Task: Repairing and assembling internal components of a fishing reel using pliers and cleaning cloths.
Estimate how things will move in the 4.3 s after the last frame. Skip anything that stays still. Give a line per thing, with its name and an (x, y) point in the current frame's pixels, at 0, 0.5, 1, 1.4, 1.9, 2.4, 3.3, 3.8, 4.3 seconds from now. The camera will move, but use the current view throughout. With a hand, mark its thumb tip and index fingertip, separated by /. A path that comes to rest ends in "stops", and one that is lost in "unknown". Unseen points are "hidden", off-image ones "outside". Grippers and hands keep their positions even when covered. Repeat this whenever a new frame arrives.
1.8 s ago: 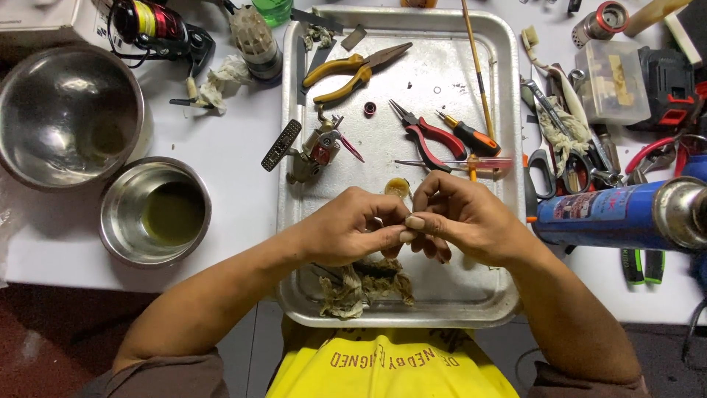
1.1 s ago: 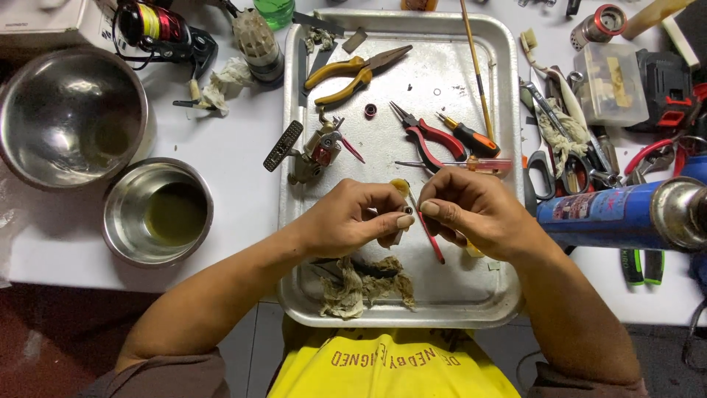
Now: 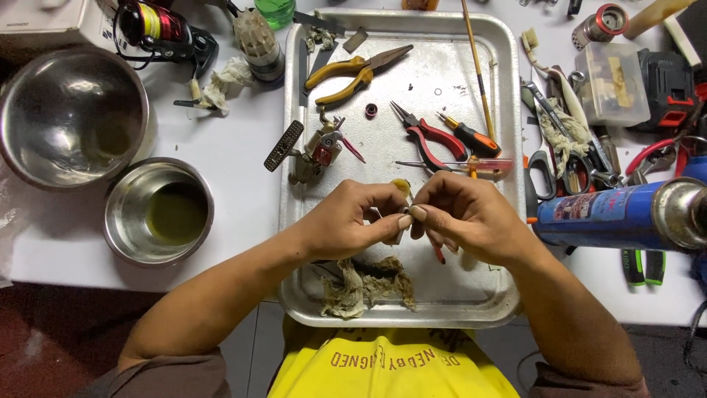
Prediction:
small metal reel part with wire and dark ring: (405, 213) (405, 223) (405, 227) (406, 230) (402, 229) (403, 221) (404, 217) (409, 217) (411, 218)
left hand: (409, 220)/(414, 223) (411, 229)/(413, 231) (408, 235)/(405, 237) (408, 237)/(400, 241) (407, 236)/(400, 242) (407, 231)/(402, 235) (407, 224)/(411, 227) (414, 222)/(419, 227) (411, 219)/(422, 226)
right hand: (416, 215)/(413, 214) (413, 221)/(416, 224) (411, 227)/(416, 232) (409, 230)/(417, 235) (406, 228)/(414, 234) (424, 217)/(431, 227) (433, 210)/(436, 221) (414, 216)/(416, 224) (419, 216)/(417, 220)

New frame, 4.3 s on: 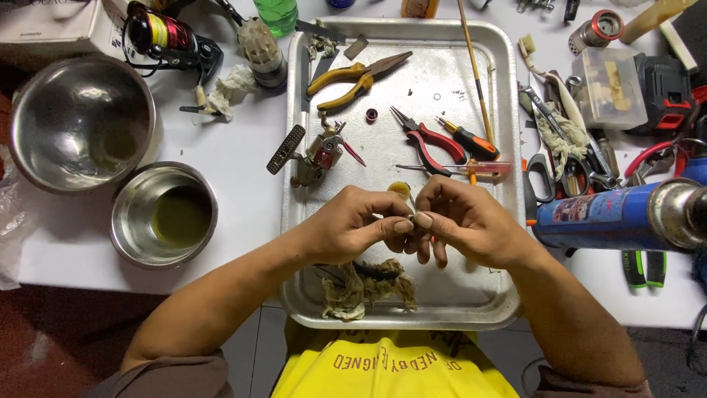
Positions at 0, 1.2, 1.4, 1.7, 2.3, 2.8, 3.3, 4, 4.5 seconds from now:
small metal reel part with wire and dark ring: (411, 220) (407, 238) (405, 238) (408, 236) (407, 222) (408, 234) (410, 228) (410, 224) (406, 219)
left hand: (410, 221)/(422, 228) (409, 224)/(408, 244) (411, 230)/(407, 253) (410, 227)/(404, 250) (408, 213)/(412, 235) (409, 222)/(401, 249) (406, 221)/(402, 248) (405, 213)/(405, 238) (405, 207)/(408, 231)
right hand: (419, 218)/(417, 222) (410, 244)/(408, 234) (409, 248)/(408, 233) (412, 243)/(411, 227) (414, 224)/(411, 215) (412, 240)/(414, 228) (418, 228)/(422, 226) (418, 229)/(422, 229) (422, 216)/(423, 219)

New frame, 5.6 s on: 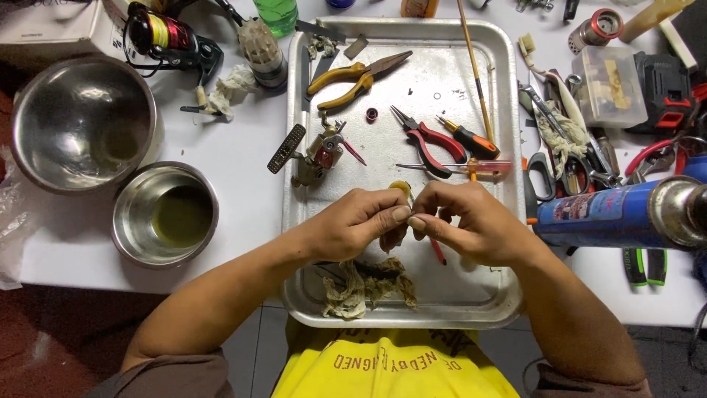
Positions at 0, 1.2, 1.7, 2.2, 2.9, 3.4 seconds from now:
left hand: (404, 208)/(407, 234) (414, 234)/(412, 236) (412, 227)/(416, 236) (411, 226)/(415, 234) (409, 225)/(415, 234) (412, 230)/(415, 231)
right hand: (414, 217)/(416, 223) (420, 224)/(426, 230) (415, 224)/(421, 232) (414, 225)/(423, 236) (413, 222)/(422, 230) (420, 214)/(429, 224)

